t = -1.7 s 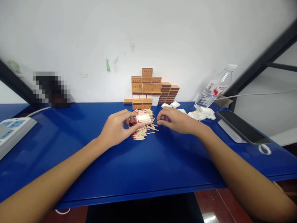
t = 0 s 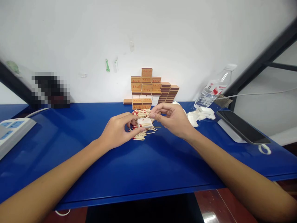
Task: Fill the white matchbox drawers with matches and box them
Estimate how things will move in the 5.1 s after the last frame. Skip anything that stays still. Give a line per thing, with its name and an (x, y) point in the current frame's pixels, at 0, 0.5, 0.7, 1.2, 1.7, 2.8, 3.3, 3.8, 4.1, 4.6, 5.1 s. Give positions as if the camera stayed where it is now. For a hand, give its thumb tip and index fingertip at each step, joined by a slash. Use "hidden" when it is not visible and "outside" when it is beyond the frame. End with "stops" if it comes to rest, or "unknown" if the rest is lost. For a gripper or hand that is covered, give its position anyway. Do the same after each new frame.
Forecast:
white matchbox drawer: (145, 123) (144, 121) (144, 124) (140, 116) (141, 117) (143, 124) (145, 127) (144, 121) (146, 123) stops
red-tipped match: (148, 116) (148, 117) (145, 123) hidden hidden hidden hidden hidden hidden hidden hidden
red-tipped match: hidden hidden hidden (155, 127) (152, 126) (151, 125) (146, 127) (149, 120) (147, 121) stops
left hand: (145, 129)/(141, 121) (145, 127)/(141, 117) (145, 129)/(142, 121) (140, 122)/(136, 114) (141, 123)/(138, 114) (143, 129)/(139, 122) (146, 133)/(143, 124) (144, 127)/(140, 118) (146, 129)/(143, 121) stops
right hand: (148, 115)/(150, 115) (151, 114)/(154, 115) (147, 122)/(149, 123) (158, 125)/(159, 125) (154, 126)/(156, 127) (155, 123)/(158, 125) (150, 128)/(150, 129) (152, 117)/(161, 123) (150, 120)/(158, 124) (150, 120)/(152, 123) (150, 122)/(149, 121)

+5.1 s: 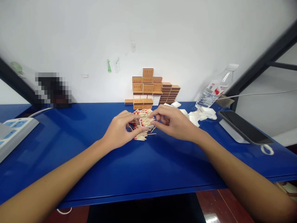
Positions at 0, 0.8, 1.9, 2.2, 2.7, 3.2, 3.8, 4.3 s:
white matchbox drawer: (147, 123) (147, 123) (145, 118) (141, 115) (141, 116) (143, 119) stops
red-tipped match: hidden (152, 134) (152, 134) (152, 134) (151, 134) (154, 120) hidden hidden
left hand: (147, 129)/(144, 121) (147, 130)/(144, 120) (144, 124)/(141, 116) (140, 120)/(137, 113) (141, 121)/(138, 113) (142, 124)/(139, 116) stops
right hand: (151, 122)/(151, 121) (152, 120)/(151, 120) (155, 114)/(156, 116) (156, 128)/(155, 127) (154, 133)/(154, 134) (157, 120)/(159, 122) (156, 120)/(161, 120) (158, 122)/(154, 123)

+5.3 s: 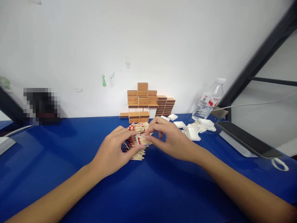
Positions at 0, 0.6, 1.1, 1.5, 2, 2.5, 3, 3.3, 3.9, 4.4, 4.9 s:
white matchbox drawer: (143, 141) (141, 133) (139, 132) (139, 134) (144, 140) (145, 141) (145, 142) (145, 141) (138, 131) (139, 133) (143, 140)
red-tipped match: hidden hidden (150, 141) (154, 133) (145, 139) (146, 139) (145, 140) (145, 140) hidden hidden hidden
red-tipped match: hidden hidden hidden hidden hidden hidden hidden hidden (150, 144) (150, 144) (143, 139)
left hand: (143, 146)/(141, 136) (139, 138)/(137, 131) (138, 137)/(136, 130) (140, 140)/(136, 131) (145, 147)/(142, 137) (144, 147)/(142, 137) (144, 148)/(142, 137) (144, 148)/(143, 136) (137, 137)/(135, 129) (138, 139)/(135, 131) (143, 146)/(141, 136)
right hand: (149, 136)/(148, 139) (152, 128)/(153, 131) (151, 140)/(155, 143) (158, 134)/(162, 137) (150, 139)/(151, 141) (151, 137)/(151, 139) (150, 138)/(150, 141) (151, 138)/(150, 140) (153, 134)/(154, 138) (154, 142)/(157, 145) (149, 138)/(147, 140)

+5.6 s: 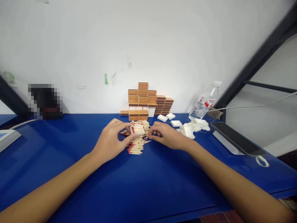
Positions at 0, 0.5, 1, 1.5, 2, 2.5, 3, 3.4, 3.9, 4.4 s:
white matchbox drawer: (137, 129) (137, 131) (138, 131) (139, 133) (142, 136) (138, 129) (136, 127) (138, 133) (142, 136) (143, 135)
red-tipped match: hidden hidden (148, 139) (150, 132) (143, 135) hidden hidden hidden hidden hidden
red-tipped match: hidden hidden hidden hidden hidden hidden (148, 138) (149, 130) (142, 134) hidden
left hand: (137, 135)/(134, 126) (137, 136)/(134, 130) (138, 137)/(134, 130) (139, 138)/(135, 130) (143, 142)/(140, 134) (138, 134)/(135, 127) (136, 131)/(133, 126) (140, 138)/(136, 130) (143, 142)/(141, 133) (143, 141)/(139, 132)
right hand: (151, 137)/(151, 137) (151, 137)/(149, 138) (152, 138)/(152, 139) (153, 131)/(155, 133) (146, 137)/(147, 138) (148, 129)/(150, 132) (153, 137)/(154, 139) (153, 129)/(155, 132) (146, 132)/(147, 136) (147, 132)/(149, 134)

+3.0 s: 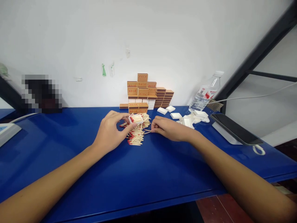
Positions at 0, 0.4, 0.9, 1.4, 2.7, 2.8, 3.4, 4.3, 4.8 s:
white matchbox drawer: (136, 119) (138, 125) (142, 128) (142, 127) (139, 124) (140, 125) (137, 120) (135, 118) (135, 118)
red-tipped match: (148, 130) (149, 122) (142, 126) hidden hidden hidden hidden hidden hidden
red-tipped match: (148, 133) (148, 133) (148, 133) (148, 133) (146, 126) (142, 124) hidden hidden hidden
left hand: (135, 124)/(133, 119) (140, 129)/(135, 122) (143, 134)/(141, 125) (143, 132)/(139, 124) (139, 128)/(136, 119) (141, 131)/(137, 122) (136, 124)/(134, 117) stops
right hand: (152, 129)/(154, 131) (153, 121)/(155, 124) (145, 124)/(147, 128) (147, 124)/(149, 125) (151, 127)/(152, 129) (148, 123)/(149, 125) (152, 116)/(152, 118) (150, 119)/(146, 115) (147, 117)/(147, 120)

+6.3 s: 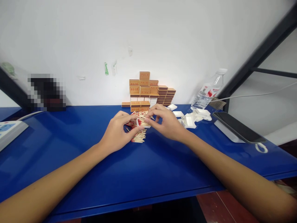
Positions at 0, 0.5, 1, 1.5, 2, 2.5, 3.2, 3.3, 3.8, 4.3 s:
white matchbox drawer: (143, 123) (143, 123) (143, 120) (144, 122) (144, 123) (144, 124) (137, 115) (135, 111) stops
left hand: (144, 128)/(141, 121) (144, 128)/(141, 119) (142, 124)/(139, 116) (145, 128)/(141, 117) (145, 128)/(142, 117) (145, 129)/(143, 119) (137, 120)/(135, 113) (134, 117)/(131, 110) stops
right hand: (145, 120)/(146, 121) (148, 118)/(147, 119) (149, 118)/(148, 119) (148, 121)/(146, 121) (147, 121)/(147, 121) (146, 121)/(147, 123) (151, 114)/(151, 117) (147, 118)/(148, 121) (174, 99)/(174, 101) unknown

